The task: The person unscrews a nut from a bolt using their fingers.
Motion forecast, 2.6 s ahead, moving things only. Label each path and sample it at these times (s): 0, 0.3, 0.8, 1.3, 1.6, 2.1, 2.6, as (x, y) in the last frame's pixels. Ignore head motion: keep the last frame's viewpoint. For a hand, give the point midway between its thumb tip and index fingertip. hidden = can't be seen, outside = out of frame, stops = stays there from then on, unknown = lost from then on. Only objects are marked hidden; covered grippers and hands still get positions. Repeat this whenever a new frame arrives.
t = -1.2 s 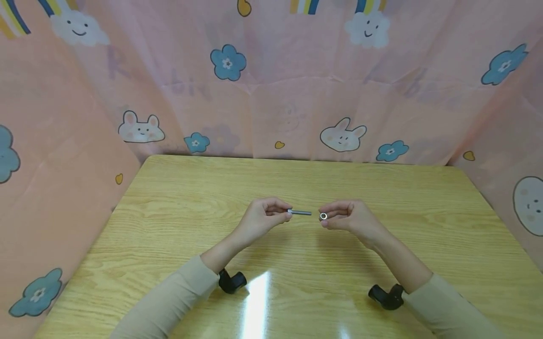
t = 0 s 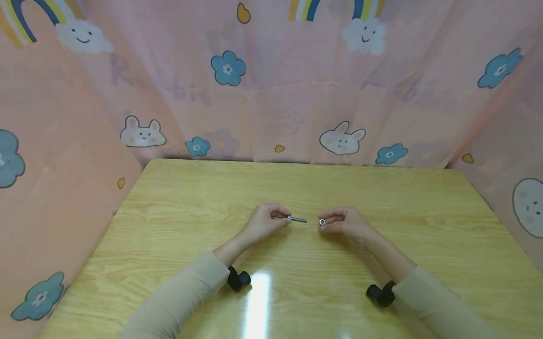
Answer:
silver metal bolt: (297, 219) (297, 223) (296, 226) (294, 229) stops
silver hex nut: (322, 222) (322, 224) (320, 229) stops
left hand: (299, 218) (299, 221) (299, 225) (298, 228) stops
right hand: (328, 222) (327, 225) (325, 229) (324, 232) stops

